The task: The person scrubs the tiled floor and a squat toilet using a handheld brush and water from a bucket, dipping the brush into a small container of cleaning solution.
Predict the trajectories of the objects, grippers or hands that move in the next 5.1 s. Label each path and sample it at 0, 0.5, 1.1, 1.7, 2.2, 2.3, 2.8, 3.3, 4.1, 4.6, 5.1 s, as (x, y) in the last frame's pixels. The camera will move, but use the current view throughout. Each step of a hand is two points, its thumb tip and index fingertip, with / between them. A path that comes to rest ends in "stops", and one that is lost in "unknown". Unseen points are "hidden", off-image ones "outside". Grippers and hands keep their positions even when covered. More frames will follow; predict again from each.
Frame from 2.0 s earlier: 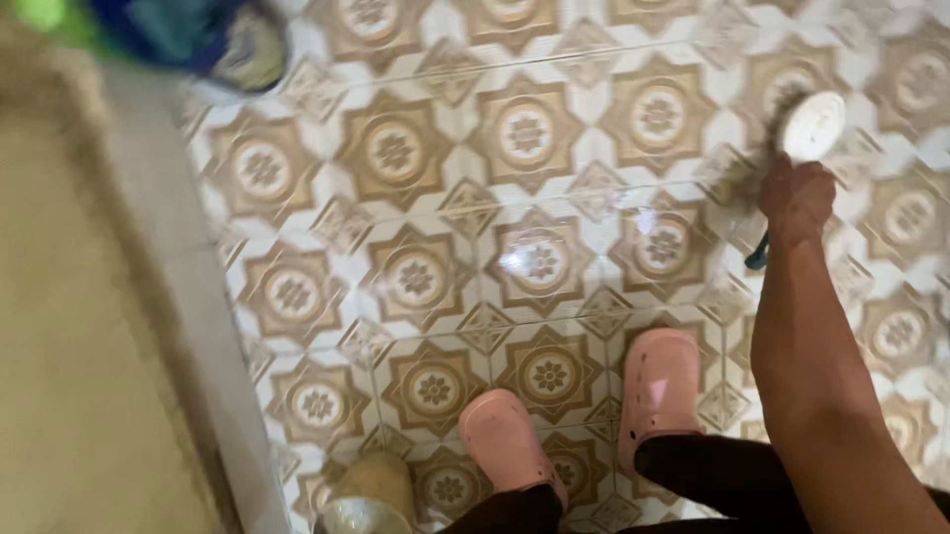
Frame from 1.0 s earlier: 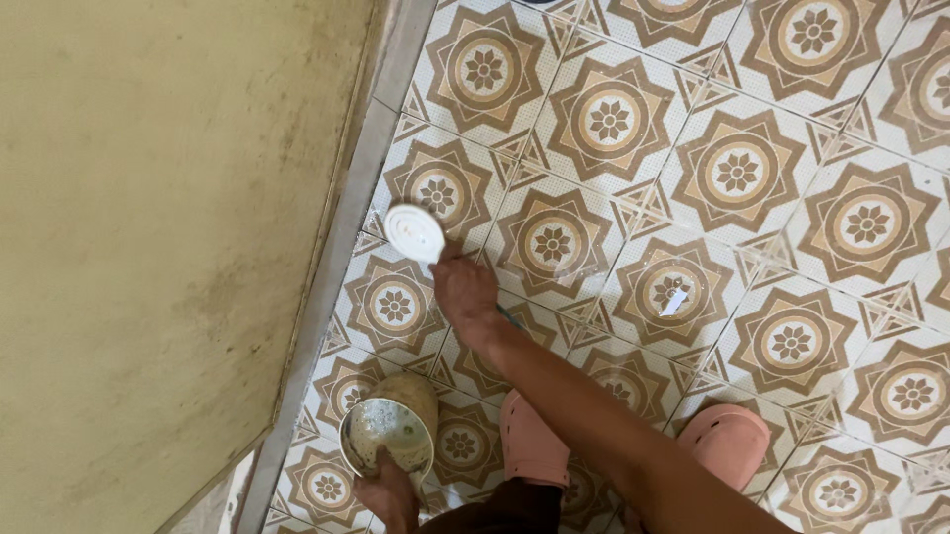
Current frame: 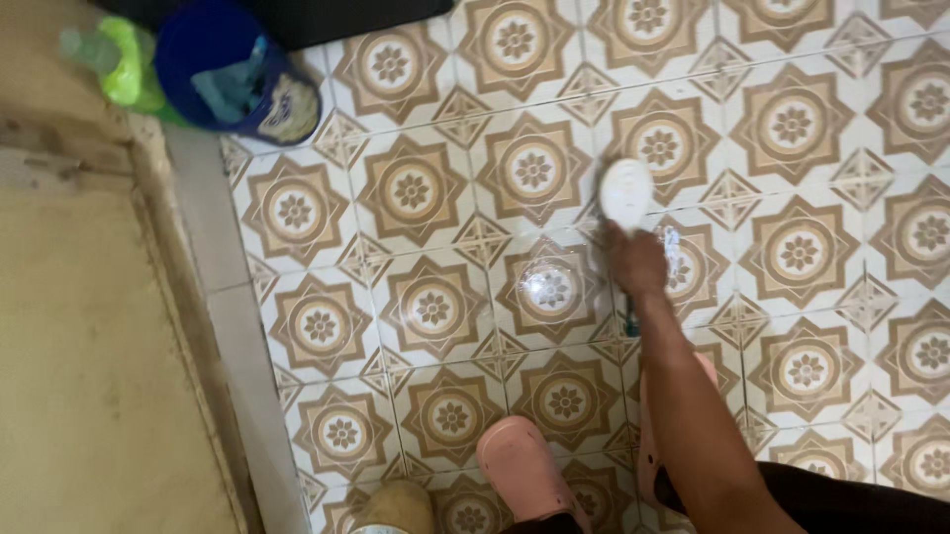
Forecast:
white scrub brush with teal handle: (628, 212) (794, 247) (550, 190) (356, 324) (401, 276) (442, 246) (726, 192) (509, 194) (351, 365) (443, 196) (702, 194)
right hand: (608, 224)/(629, 249) (770, 238)/(770, 274) (532, 202)/(563, 219) (354, 340)/(385, 337) (399, 293)/(430, 291) (435, 259)/(464, 265) (706, 193)/(727, 223) (498, 209)/(527, 220) (369, 379)/(384, 377) (446, 222)/(467, 223) (677, 207)/(689, 213)

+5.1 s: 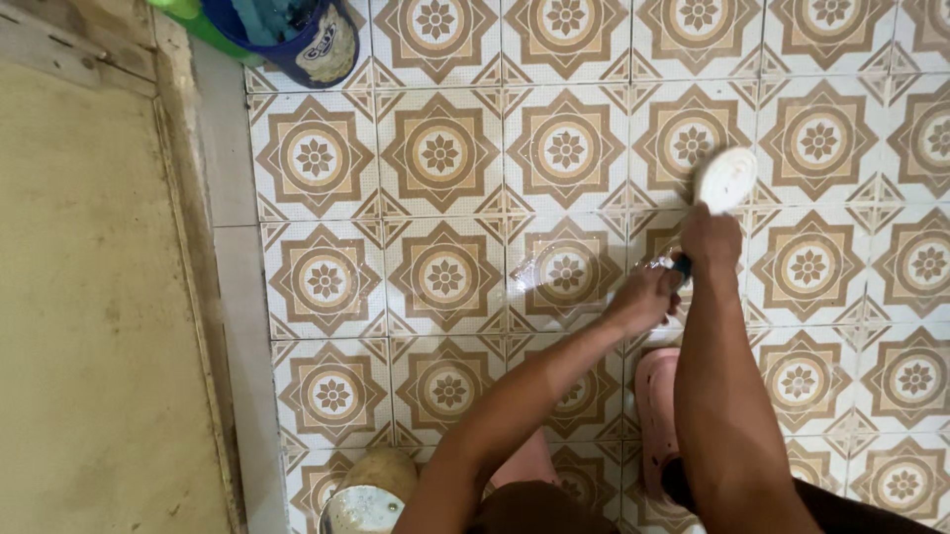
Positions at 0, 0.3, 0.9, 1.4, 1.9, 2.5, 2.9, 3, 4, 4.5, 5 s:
white scrub brush with teal handle: (718, 197) (702, 192) (341, 222) (343, 195) (618, 55) (657, 96) (419, 204) (393, 237) (663, 223) (709, 243) (407, 304)
left hand: (670, 275)/(677, 294) (646, 260)/(653, 269) (444, 287)/(445, 278) (426, 295)/(432, 279) (473, 279)/(484, 274) (493, 288)/(506, 285) (450, 304)/(463, 296) (444, 307)/(457, 299) (480, 294)/(493, 289) (493, 293)/(506, 290) (442, 320)/(455, 312)
right hand: (690, 209)/(699, 218) (668, 207)/(672, 220) (360, 247)/(373, 247) (365, 219)/(383, 219) (609, 76)/(627, 96) (640, 117)/(654, 142) (439, 222)/(463, 222) (420, 247)/(444, 245) (650, 243)/(666, 263) (689, 266)/(701, 278) (431, 348)/(441, 347)

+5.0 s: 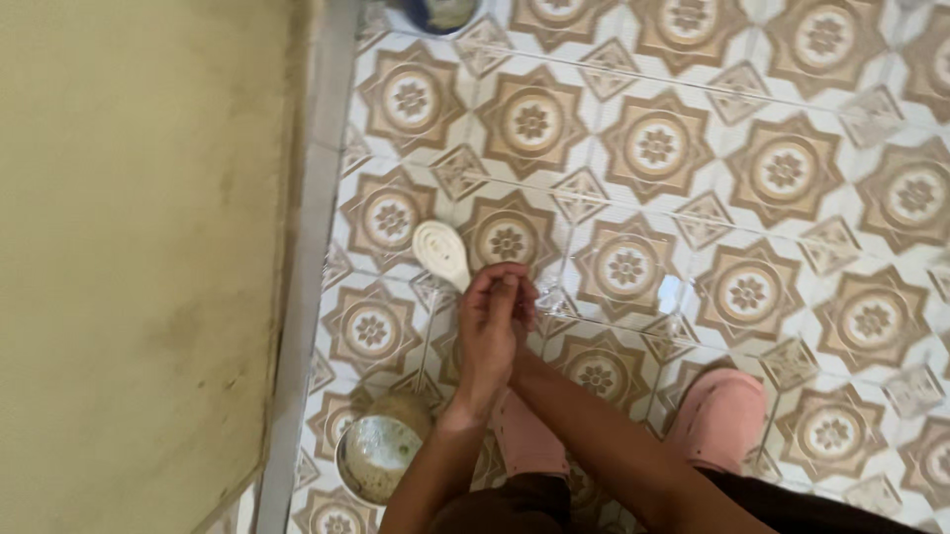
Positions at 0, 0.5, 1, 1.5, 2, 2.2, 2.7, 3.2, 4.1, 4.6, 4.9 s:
white scrub brush with teal handle: (453, 268) (385, 272) (593, 77) (757, 84) (471, 101) (389, 155) (397, 49) (408, 50) (598, 228) (507, 158) (429, 74)
left hand: (510, 277)/(523, 273) (486, 285)/(499, 278) (496, 273)/(509, 272) (506, 277)/(520, 274) (483, 320)/(496, 321) (477, 340)/(488, 340) (470, 337)/(484, 325) (468, 330)/(481, 318) (513, 307)/(528, 297) (502, 310)/(518, 298) (473, 324)/(491, 310)
right hand: (466, 316)/(475, 318) (405, 288)/(421, 286) (595, 104)/(605, 119) (730, 107)/(742, 132) (473, 129)/(497, 138) (409, 186)/(422, 184) (403, 91)/(427, 77) (428, 80)/(439, 83) (609, 257)/(638, 269) (514, 179)/(543, 191) (440, 101)/(463, 105)

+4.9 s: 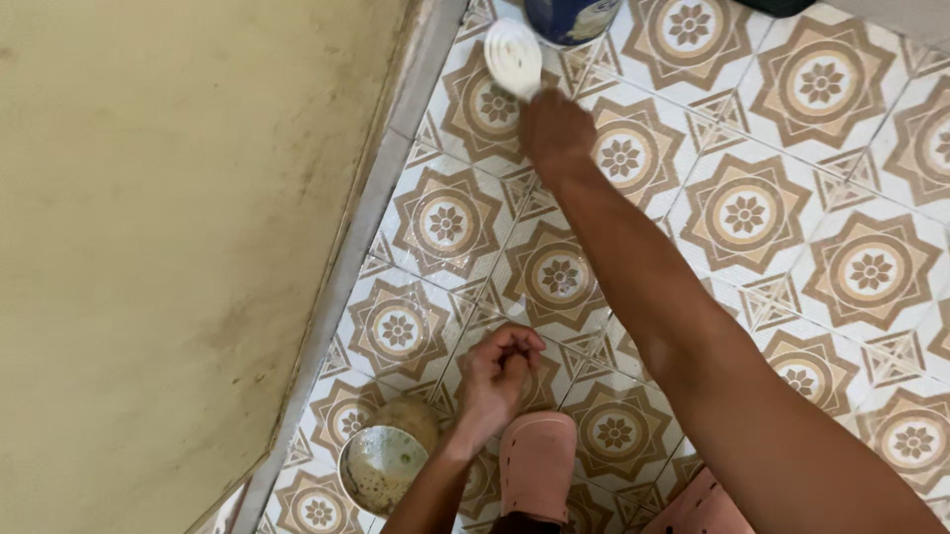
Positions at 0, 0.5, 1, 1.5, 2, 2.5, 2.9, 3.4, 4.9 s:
white scrub brush with teal handle: (521, 77) (437, 208) (438, 311) (495, 311) (492, 301) (674, 245) (571, 235) (421, 372) (523, 181)
left hand: (514, 358)/(538, 350) (475, 386)/(494, 372) (404, 443)/(413, 429) (394, 418)/(408, 420) (475, 360)/(487, 321) (464, 365)/(466, 333) (431, 412)/(427, 407) (430, 426)/(427, 412) (428, 428)/(424, 415)
right hand: (525, 108)/(547, 118) (455, 243)/(466, 237) (454, 332)/(467, 341) (508, 341)/(530, 350) (508, 341)/(524, 340) (678, 267)/(682, 294) (571, 264)/(589, 272) (437, 395)/(457, 387) (527, 211)/(549, 218)

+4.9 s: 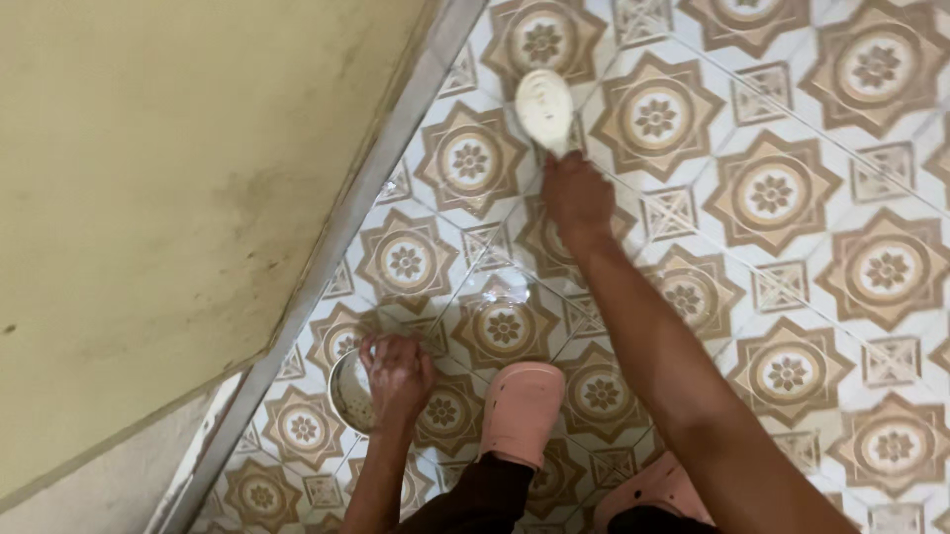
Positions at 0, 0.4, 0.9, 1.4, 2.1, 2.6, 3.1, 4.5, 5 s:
white scrub brush with teal handle: (552, 129) (400, 289) (499, 128) (871, 181) (538, 207) (481, 299) (859, 278) (566, 301) (902, 444)
right hand: (551, 159)/(571, 172) (414, 301)/(441, 307) (502, 149)/(532, 161) (838, 208)/(847, 212) (541, 237)/(568, 247) (489, 322)/(516, 326) (839, 294)/(830, 321) (568, 325)/(589, 337) (862, 437)/(856, 452)

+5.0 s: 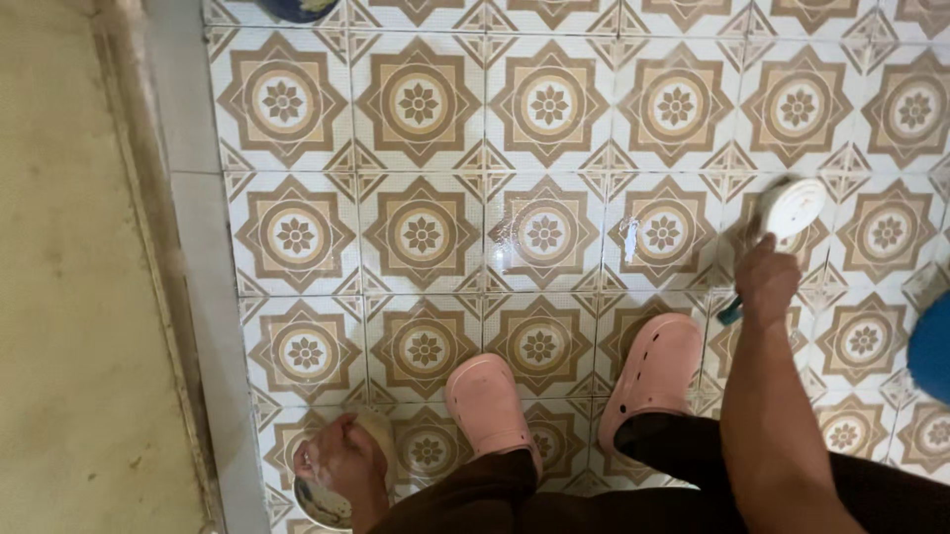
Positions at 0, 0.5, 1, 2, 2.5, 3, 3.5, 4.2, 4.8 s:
white scrub brush with teal handle: (784, 227) (508, 156) (328, 342) (808, 117) (514, 49) (343, 305) (702, 161) (535, 132) (326, 268)
right hand: (754, 241)/(760, 254) (513, 187)/(532, 194) (338, 357)/(366, 349) (782, 143)/(784, 144) (518, 95)/(537, 103) (353, 323)/(380, 340) (694, 181)/(701, 209) (533, 174)/(553, 171) (341, 286)/(372, 281)

